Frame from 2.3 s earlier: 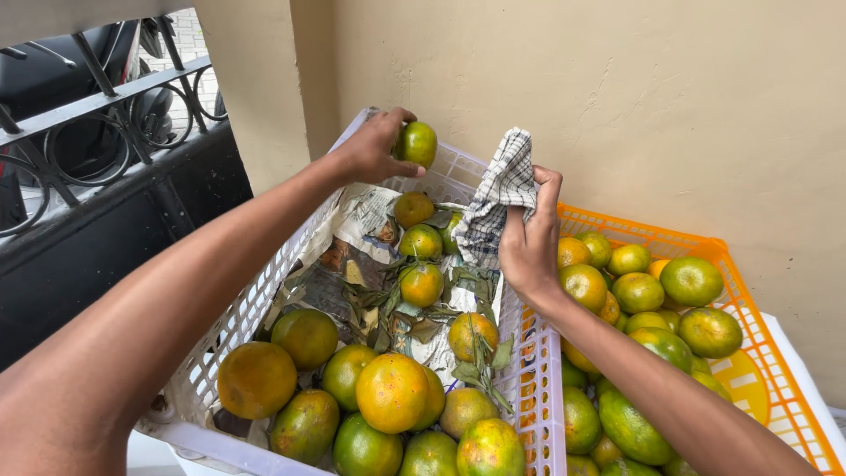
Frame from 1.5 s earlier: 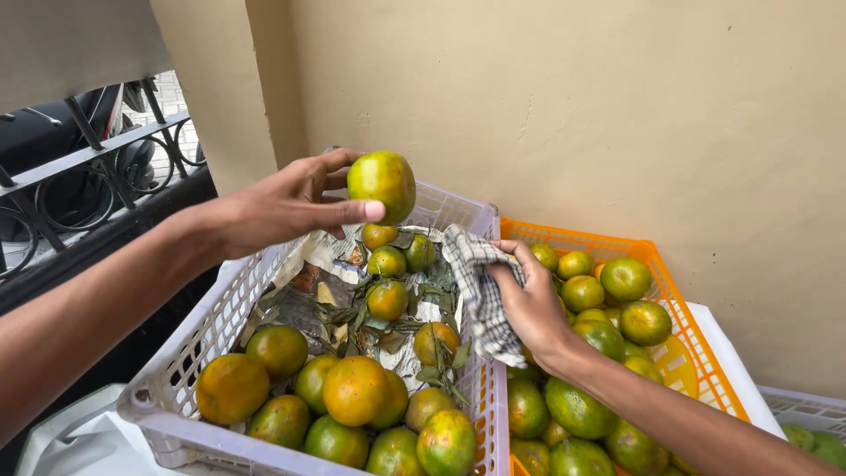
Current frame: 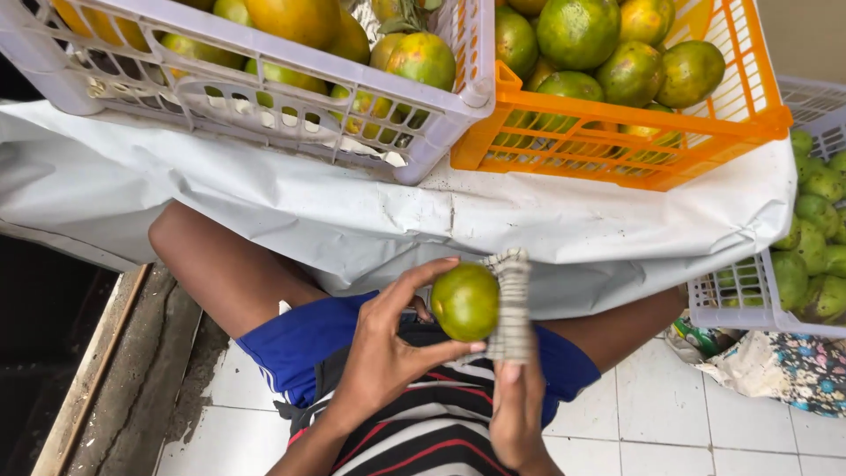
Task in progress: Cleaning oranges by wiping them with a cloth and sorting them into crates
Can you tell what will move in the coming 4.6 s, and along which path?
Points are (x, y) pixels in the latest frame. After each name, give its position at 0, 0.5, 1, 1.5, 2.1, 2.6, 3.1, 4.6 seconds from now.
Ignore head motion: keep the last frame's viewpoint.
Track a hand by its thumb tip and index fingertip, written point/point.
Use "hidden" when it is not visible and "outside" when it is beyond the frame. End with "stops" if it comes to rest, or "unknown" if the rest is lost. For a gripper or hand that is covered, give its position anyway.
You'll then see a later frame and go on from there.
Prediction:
green-yellow orange: (465, 301) (479, 291) (483, 310) (466, 290) (469, 310) (478, 312) (455, 304) (445, 294)
checkered cloth: (510, 307) (508, 307) (513, 300) (481, 292) (475, 293) (485, 297) (460, 305) (451, 309)
left hand: (479, 353)/(457, 263) (482, 338)/(488, 265) (493, 357)/(488, 271) (471, 350)/(461, 255) (482, 359)/(473, 281) (478, 357)/(469, 265) (469, 348)/(455, 269) (444, 332)/(433, 259)
right hand: (510, 365)/(503, 312) (521, 368)/(525, 295) (522, 359)/(523, 290) (471, 354)/(480, 283) (503, 355)/(473, 279) (488, 355)/(486, 285) (438, 383)/(445, 308) (444, 376)/(448, 305)

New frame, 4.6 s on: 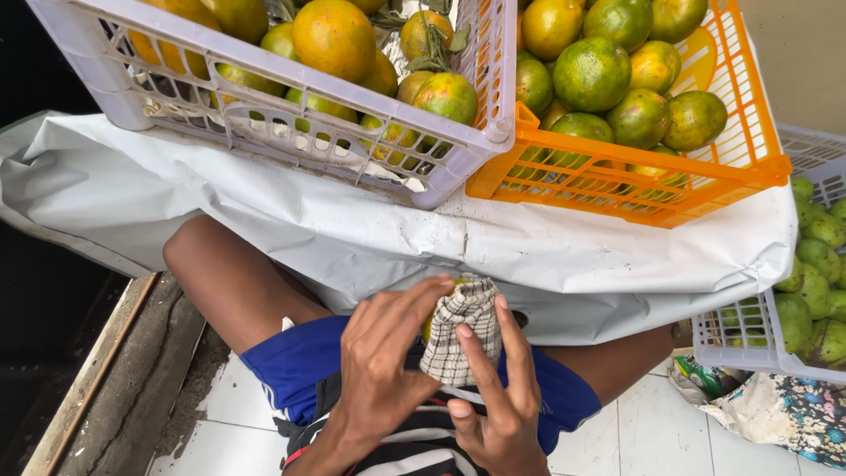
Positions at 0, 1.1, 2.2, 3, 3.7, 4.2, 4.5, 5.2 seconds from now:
green-yellow orange: (456, 317) (472, 319) (471, 327) (474, 348) (467, 339) (474, 318) (475, 360) (458, 321)
checkered cloth: (461, 332) (507, 331) (499, 317) (484, 317) (479, 307) (495, 331) (488, 309) (503, 331)
left hand: (453, 355)/(448, 283) (481, 376)/(463, 280) (482, 389)/(465, 282) (474, 393)/(471, 303) (465, 377)/(461, 313) (465, 373)/(462, 280) (464, 404)/(469, 307) (459, 379)/(455, 271)
right hand: (453, 397)/(458, 328) (490, 404)/(506, 325) (521, 404)/(514, 312) (502, 398)/(501, 316) (489, 390)/(462, 313) (458, 404)/(487, 340) (520, 386)/(499, 311) (472, 438)/(496, 341)

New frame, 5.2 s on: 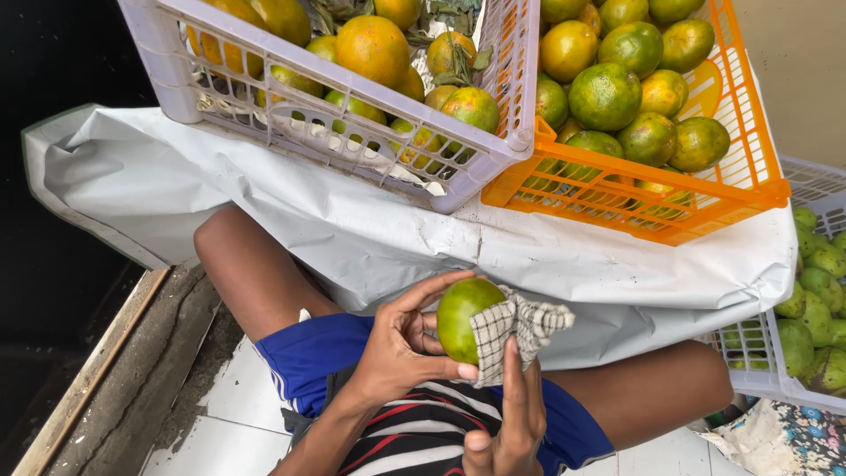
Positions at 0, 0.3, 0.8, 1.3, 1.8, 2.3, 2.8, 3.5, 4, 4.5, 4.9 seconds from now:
green-yellow orange: (473, 320) (448, 316) (474, 340) (498, 364) (480, 322) (467, 311) (494, 330) (510, 347) (498, 350) (484, 345) (469, 332)
checkered cloth: (516, 332) (487, 374) (581, 408) (546, 344) (515, 319) (493, 337) (495, 387) (514, 332) (495, 299) (492, 309) (487, 328)
left hand: (471, 376)/(471, 273) (450, 375)/(449, 267) (463, 400)/(477, 284) (492, 420)/(498, 310) (489, 379)/(469, 278) (474, 371)/(458, 271) (500, 387)/(482, 279) (512, 393)/(496, 310) (500, 390)/(487, 324) (492, 382)/(483, 321) (477, 371)/(464, 299)
right hand: (483, 431)/(508, 342) (482, 415)/(490, 372) (596, 443)/(594, 425) (515, 434)/(546, 348) (507, 443)/(514, 333) (472, 439)/(495, 338) (553, 431)/(555, 313) (567, 398)/(548, 314) (548, 382)/(497, 306) (486, 415)/(493, 325) (470, 450)/(472, 357)

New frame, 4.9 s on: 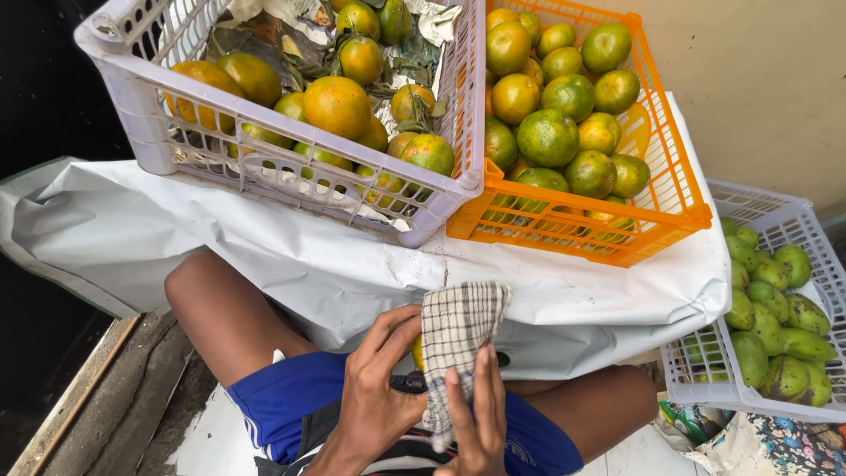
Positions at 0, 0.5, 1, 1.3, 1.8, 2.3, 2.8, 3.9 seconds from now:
green-yellow orange: (440, 349) (440, 349) (450, 354) (459, 365) (464, 357) (466, 344) (471, 358) (447, 326)
checkered cloth: (457, 344) (458, 341) (466, 333) (468, 342) (485, 345) (484, 351) (481, 331) (470, 368)
left hand: (450, 386)/(433, 318) (445, 379)/(442, 311) (471, 395)/(444, 317) (457, 408)/(461, 335) (465, 399)/(461, 320) (466, 392)/(450, 301) (472, 410)/(469, 320) (453, 378)/(432, 287)
right hand: (447, 462)/(446, 373) (457, 438)/(447, 354) (490, 427)/(479, 327) (467, 383)/(470, 331) (483, 401)/(492, 344) (473, 408)/(498, 350) (510, 383)/(498, 311) (487, 432)/(503, 373)

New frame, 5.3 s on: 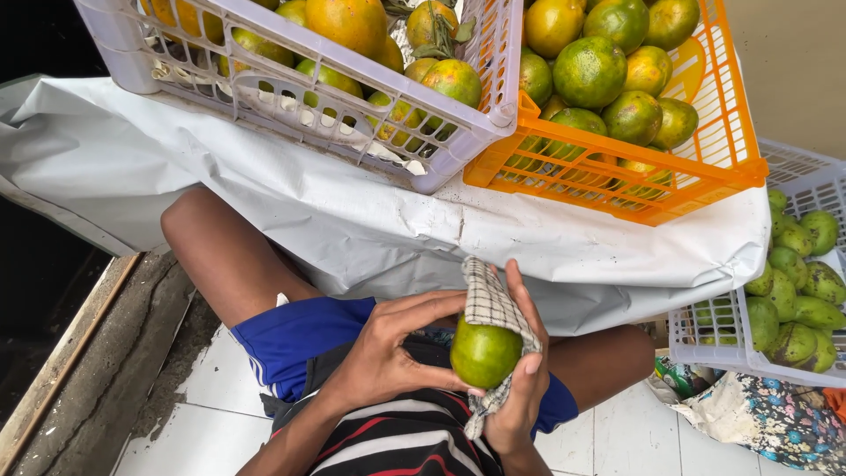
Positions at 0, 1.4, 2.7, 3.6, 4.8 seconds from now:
green-yellow orange: (485, 349) (465, 298) (469, 336) (472, 310) (481, 350)
checkered cloth: (497, 324) (468, 318) (485, 313) (491, 337) (495, 337)
left hand: (470, 395)/(476, 304) (457, 357)/(460, 262) (466, 383)/(459, 301) (471, 361)/(460, 271) (467, 392)/(482, 322)
right hand: (531, 355)/(517, 283) (458, 378)/(455, 322) (509, 323)/(472, 280) (499, 362)/(515, 301) (493, 345)/(473, 299)

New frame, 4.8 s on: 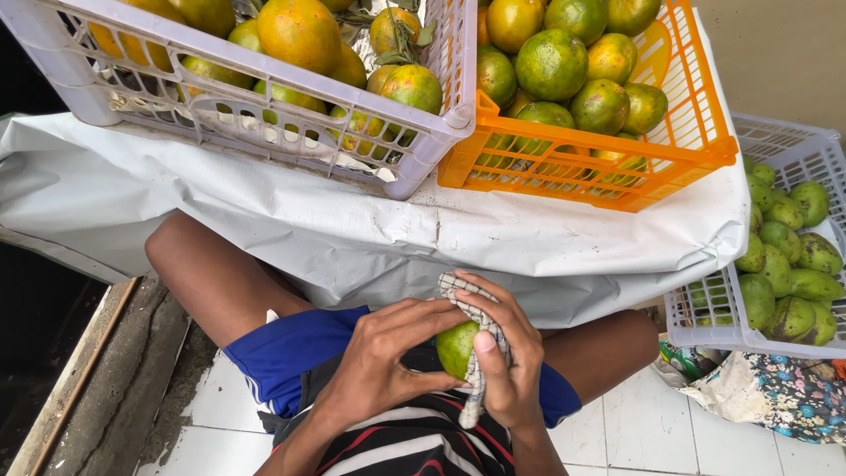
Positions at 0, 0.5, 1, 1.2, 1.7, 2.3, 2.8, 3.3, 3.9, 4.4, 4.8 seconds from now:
green-yellow orange: (465, 348) (452, 306) (457, 319) (467, 354) (436, 290) (451, 314) (460, 358) (460, 329) (460, 327) (448, 300) (451, 319)
checkered cloth: (477, 333) (476, 330) (475, 333) (475, 361) (457, 305) (472, 330) (477, 341) (471, 318) (483, 318) (472, 334) (472, 325)
left hand: (456, 391)/(465, 319) (456, 357)/(441, 269) (452, 370)/(450, 280) (457, 406)/(468, 313) (441, 338)/(421, 262) (453, 359)/(445, 276) (449, 409)/(455, 320) (459, 368)/(460, 291) (466, 373)/(459, 288) (456, 352)/(430, 263) (460, 366)/(450, 283)
right hand: (475, 342)/(453, 297) (462, 361)/(477, 309) (474, 369)/(486, 328) (488, 360)/(474, 307) (449, 362)/(458, 308) (476, 346)/(487, 289) (497, 353)/(453, 308) (451, 335)/(457, 280) (475, 356)/(470, 306) (457, 386)/(483, 318) (470, 354)/(455, 289)

